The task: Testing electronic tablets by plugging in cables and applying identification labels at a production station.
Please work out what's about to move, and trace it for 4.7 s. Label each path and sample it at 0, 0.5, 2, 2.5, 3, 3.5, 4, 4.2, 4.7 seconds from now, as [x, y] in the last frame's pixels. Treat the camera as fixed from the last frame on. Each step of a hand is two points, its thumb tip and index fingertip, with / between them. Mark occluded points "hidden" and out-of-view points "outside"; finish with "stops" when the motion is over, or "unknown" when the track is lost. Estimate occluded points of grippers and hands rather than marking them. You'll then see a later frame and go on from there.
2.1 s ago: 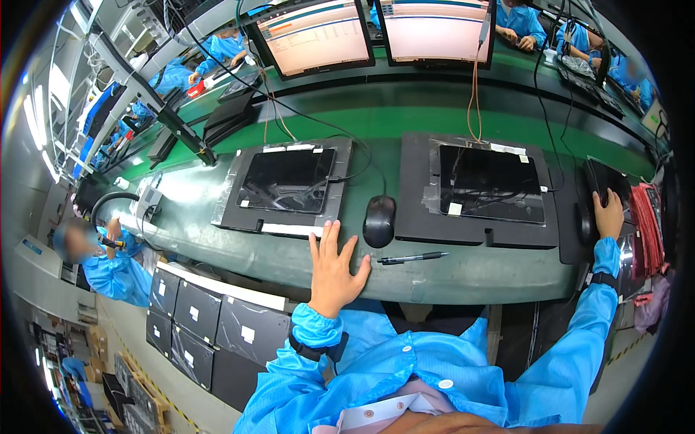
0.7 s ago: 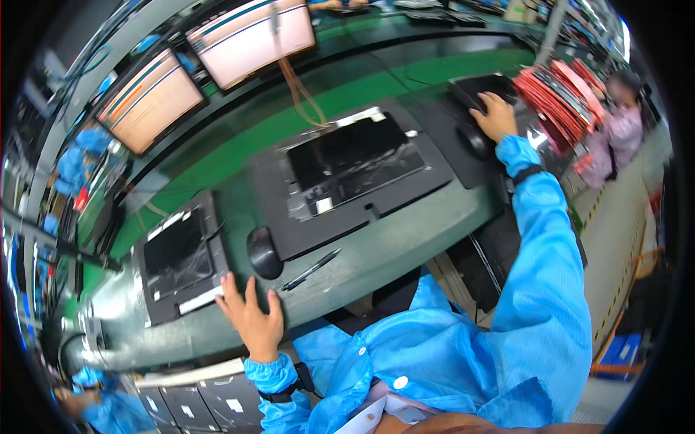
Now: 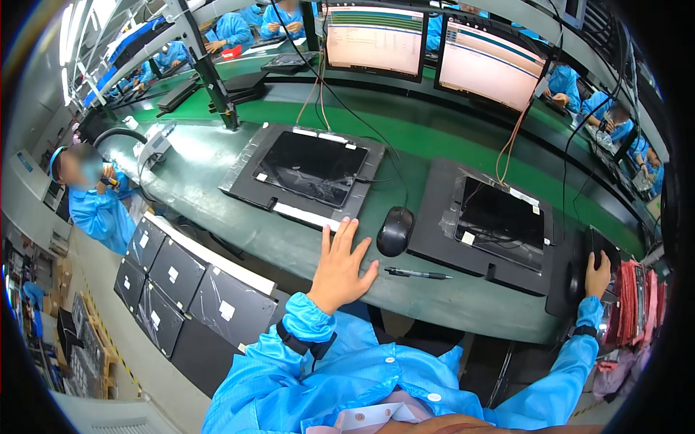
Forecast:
film-wrapped tablet: [311, 168] [311, 168] [317, 283] [348, 276] [256, 312] [210, 364] [198, 354] stops
black pen: [417, 273] [417, 273] [421, 268] [401, 324] [432, 306] [414, 274] stops
left hand: [374, 264]/[369, 241] [326, 204]/[327, 173] [297, 289]/[302, 273] [341, 295]/[347, 282] [238, 321]/[244, 305] [192, 371]/[198, 367] [299, 290]/[291, 282] [391, 269]/[391, 261] [393, 263]/[398, 247]
right hand: [596, 256]/[604, 252] [394, 205]/[399, 189] [434, 276]/[438, 267] [376, 314]/[374, 306] [422, 283]/[422, 267] [433, 280]/[442, 259] [450, 283]/[463, 263] [491, 254]/[507, 234] [570, 284]/[584, 279]

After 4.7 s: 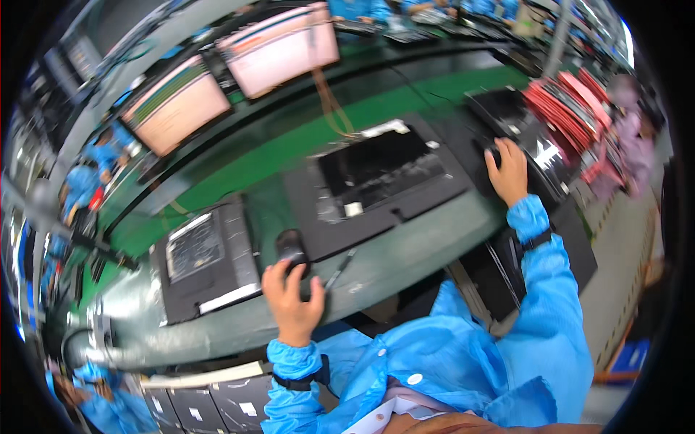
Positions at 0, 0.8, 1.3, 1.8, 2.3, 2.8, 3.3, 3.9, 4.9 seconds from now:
film-wrapped tablet: [503, 111] [503, 111] [266, 297] [200, 326] [203, 307] stops
left hand: [313, 281]/[303, 267] [321, 288]/[343, 268] [244, 330]/[257, 312] [208, 355]/[213, 329] [225, 321]/[223, 309] [219, 322]/[222, 309] stops
right hand: [489, 156]/[498, 140] [521, 117]/[514, 102] [298, 304]/[271, 310] [290, 267]/[279, 240] [289, 268]/[283, 240] stops

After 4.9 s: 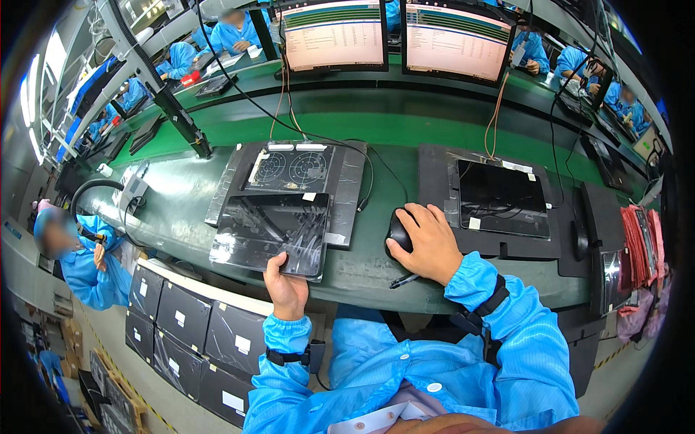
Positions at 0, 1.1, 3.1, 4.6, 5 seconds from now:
film-wrapped tablet: [503, 199] [503, 199] [503, 199] [518, 208] [397, 212]
film-wrapped tablet: [271, 233] [270, 230] [296, 181] stops
black USB cable with dark plug: [363, 204] [369, 209] [357, 184] stops
black USB cable with white plug: [549, 206] [549, 206] [549, 206] [563, 207] [550, 223]
left hand: [279, 252]/[289, 242] [277, 253]/[288, 237] [283, 210]/[259, 191] [506, 227]/[527, 200] [401, 250]/[396, 215]
right hand: [393, 243]/[402, 213] [379, 209]/[375, 199] [336, 221]/[333, 204] [569, 213]/[571, 209] [511, 253]/[511, 242]

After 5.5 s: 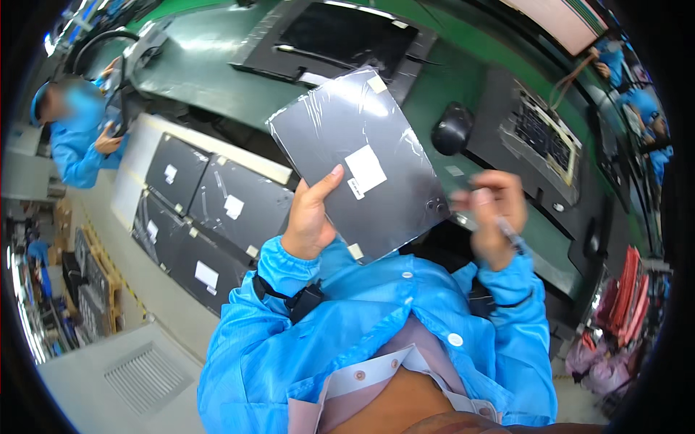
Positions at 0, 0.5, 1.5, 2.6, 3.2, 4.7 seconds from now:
film-wrapped tablet: [358, 163] [393, 160] [230, 36] [253, 24] stops
film-wrapped tablet: [606, 147] [606, 147] [606, 147] [606, 147] [606, 147] [552, 94]
black foam tray: [624, 153] [624, 153] [624, 153] [624, 153] [624, 153] [581, 115]
black pen: [502, 228] [436, 219] [475, 188] stops
left hand: [338, 169]/[345, 151] [379, 170]/[385, 156] [207, 45]/[214, 37] [415, 147]/[422, 141] [421, 152]/[426, 148] [405, 147]/[413, 142]
right hand: [466, 191]/[469, 177] [410, 199]/[411, 191] [504, 222]/[517, 207] [588, 234]/[598, 227] [590, 231]/[598, 226] [598, 138]/[599, 155]

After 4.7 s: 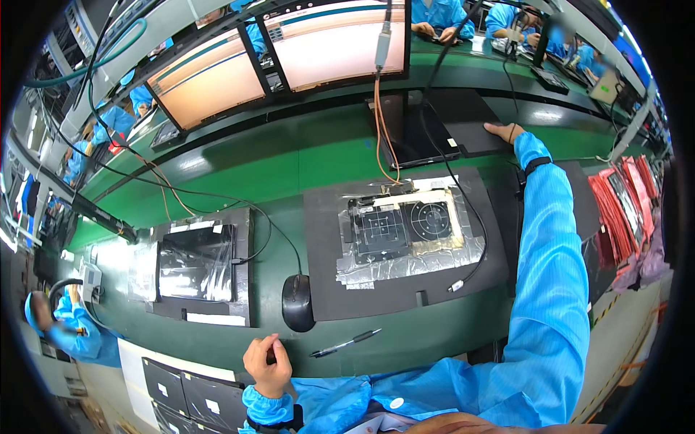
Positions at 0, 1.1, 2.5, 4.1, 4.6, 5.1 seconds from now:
film-wrapped tablet: [413, 128] [568, 132] [415, 364] [274, 300] [411, 249] [424, 233]
black foam tray: [451, 123] [599, 182] [590, 285] stops
black USB cable with white plug: [456, 285] [456, 285] hidden [358, 356] [500, 237] [497, 215]
left hand: [274, 340]/[275, 336] [280, 339]/[282, 336] [301, 368]/[368, 349] [286, 353]/[284, 331] [392, 379]/[391, 364] [390, 291]/[359, 226]
right hand: [483, 124]/[499, 132] [624, 233]/[619, 225] [472, 389]/[463, 396] [375, 351]/[388, 349] [494, 246]/[475, 238] [490, 219]/[474, 218]

